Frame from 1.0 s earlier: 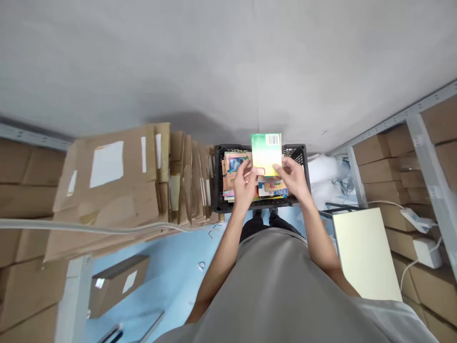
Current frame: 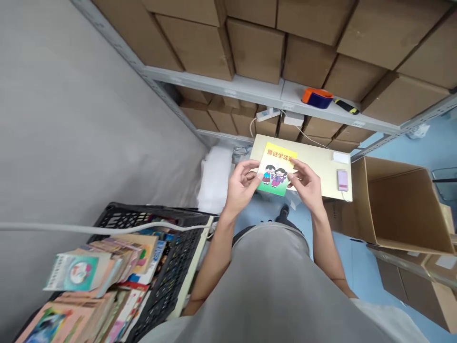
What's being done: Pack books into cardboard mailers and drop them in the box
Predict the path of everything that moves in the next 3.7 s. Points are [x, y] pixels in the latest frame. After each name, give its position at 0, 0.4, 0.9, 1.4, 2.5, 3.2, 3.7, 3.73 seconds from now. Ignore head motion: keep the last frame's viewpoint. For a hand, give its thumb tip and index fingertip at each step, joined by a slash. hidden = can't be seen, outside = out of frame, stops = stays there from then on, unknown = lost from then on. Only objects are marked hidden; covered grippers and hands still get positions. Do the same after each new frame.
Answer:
yellow and green children's book: [276, 170] [309, 141] [293, 122] [283, 122] [297, 112] [300, 118] [301, 122] [301, 122]
left hand: [264, 175]/[260, 163] [303, 141]/[297, 143] [290, 123]/[285, 124] [273, 118]/[276, 125] [295, 111]/[291, 115] [296, 118]/[291, 121] [293, 116]/[291, 118] [292, 116]/[290, 115]
right hand: [288, 174]/[288, 159] [322, 141]/[317, 132] [313, 123]/[308, 120] [285, 120]/[284, 125] [312, 116]/[310, 112] [307, 122]/[307, 125] [310, 119]/[306, 123] [310, 119]/[307, 120]

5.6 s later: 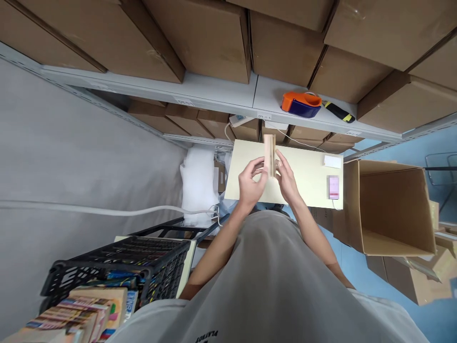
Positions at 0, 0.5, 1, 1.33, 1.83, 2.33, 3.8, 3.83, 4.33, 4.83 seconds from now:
yellow and green children's book: [269, 155] [249, 156] [246, 162] [242, 156] stops
white foam wrapping sheet: [199, 184] [199, 184] [199, 184] [199, 184] [199, 184] [199, 184] [198, 180] [197, 180] [181, 186] [160, 183]
left hand: [267, 166]/[265, 157] [246, 159]/[250, 159] [247, 172]/[246, 165] [244, 166]/[245, 160] [241, 169]/[244, 159] [205, 200]/[207, 194] [207, 203]/[206, 203] [206, 203]/[205, 203] [173, 204]/[188, 194] unknown
right hand: [277, 161]/[270, 152] [255, 174]/[248, 165] [244, 161]/[246, 163] [243, 156]/[245, 155] [245, 161]/[248, 157] [211, 177]/[211, 178] [206, 183]/[209, 185] [205, 183]/[208, 185] [171, 182]/[180, 182] [178, 172]/[183, 172]

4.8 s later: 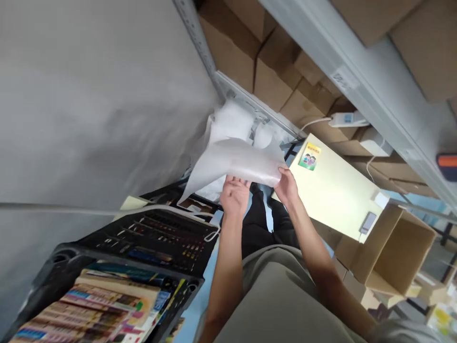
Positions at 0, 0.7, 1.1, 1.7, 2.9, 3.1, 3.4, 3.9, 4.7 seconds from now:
white foam wrapping sheet: [234, 162] [352, 190] [326, 192] [313, 191] [335, 202] [333, 201] [343, 203] [338, 201] [334, 198]
right hand: [277, 169]/[277, 167] [360, 211]/[342, 199] [341, 202]/[336, 205] [308, 199]/[310, 195] [334, 203]/[333, 195] [336, 199]/[330, 195] [369, 211]/[366, 208] [324, 195]/[329, 187] [305, 169]/[304, 163]

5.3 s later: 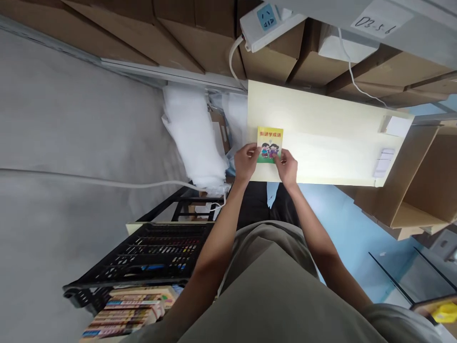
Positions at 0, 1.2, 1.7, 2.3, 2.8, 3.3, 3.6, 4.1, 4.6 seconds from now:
yellow and green children's book: [269, 145] [273, 152] [282, 150] [286, 150] [282, 150] [301, 155] [303, 154] [297, 151] [292, 149]
white foam wrapping sheet: [314, 156] [318, 158] [331, 160] [327, 158] [320, 156] [333, 158] [331, 157] [325, 154] [317, 154]
left hand: [260, 146]/[260, 145] [268, 156]/[270, 152] [282, 154]/[281, 151] [284, 152]/[285, 148] [271, 154]/[268, 149] [299, 154]/[297, 151] [304, 158]/[304, 151] [288, 149]/[286, 148] [293, 154]/[293, 150]
right hand: [274, 151]/[276, 151] [274, 155]/[267, 155] [285, 153]/[279, 157] [289, 151]/[287, 147] [291, 156]/[285, 149] [303, 153]/[297, 151] [310, 150]/[307, 147] [300, 155]/[297, 149] [295, 149]/[290, 148]

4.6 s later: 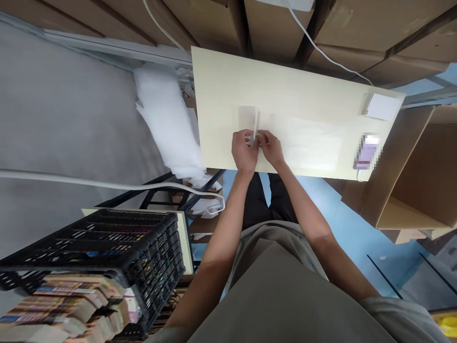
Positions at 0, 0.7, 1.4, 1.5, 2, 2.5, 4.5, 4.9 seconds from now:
yellow and green children's book: [250, 132] [255, 136] [276, 140] [278, 141] [273, 145] hidden hidden hidden
white foam wrapping sheet: [282, 139] [282, 142] [294, 146] [295, 147] [293, 144] [297, 140] [305, 136] [277, 140]
left hand: [255, 139]/[252, 134] [242, 136]/[242, 132] [279, 146]/[279, 140] [278, 148]/[278, 140] [264, 143]/[261, 141] [284, 142]/[281, 138] [295, 132]/[301, 139] [271, 132]/[267, 127]
right hand: [257, 134]/[253, 132] [264, 141]/[262, 138] [279, 136]/[279, 134] [283, 139]/[283, 137] [283, 145]/[280, 137] [289, 139]/[287, 136] [297, 148]/[302, 143] [283, 140]/[278, 143]

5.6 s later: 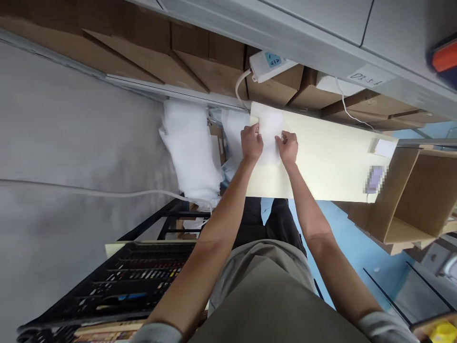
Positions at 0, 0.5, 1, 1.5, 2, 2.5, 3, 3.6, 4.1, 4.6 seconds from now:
brown cardboard mailer with white label: hidden hidden hidden outside outside outside outside outside [329, 223] [321, 173]
left hand: [260, 135]/[261, 126] [245, 131]/[246, 124] [215, 253]/[210, 241] outside outside outside outside outside [313, 279]/[297, 281] [310, 188]/[310, 175]
right hand: [277, 135]/[279, 133] [288, 131]/[290, 127] [289, 191]/[280, 174] outside outside outside outside outside [376, 238]/[369, 225] [350, 189]/[348, 180]

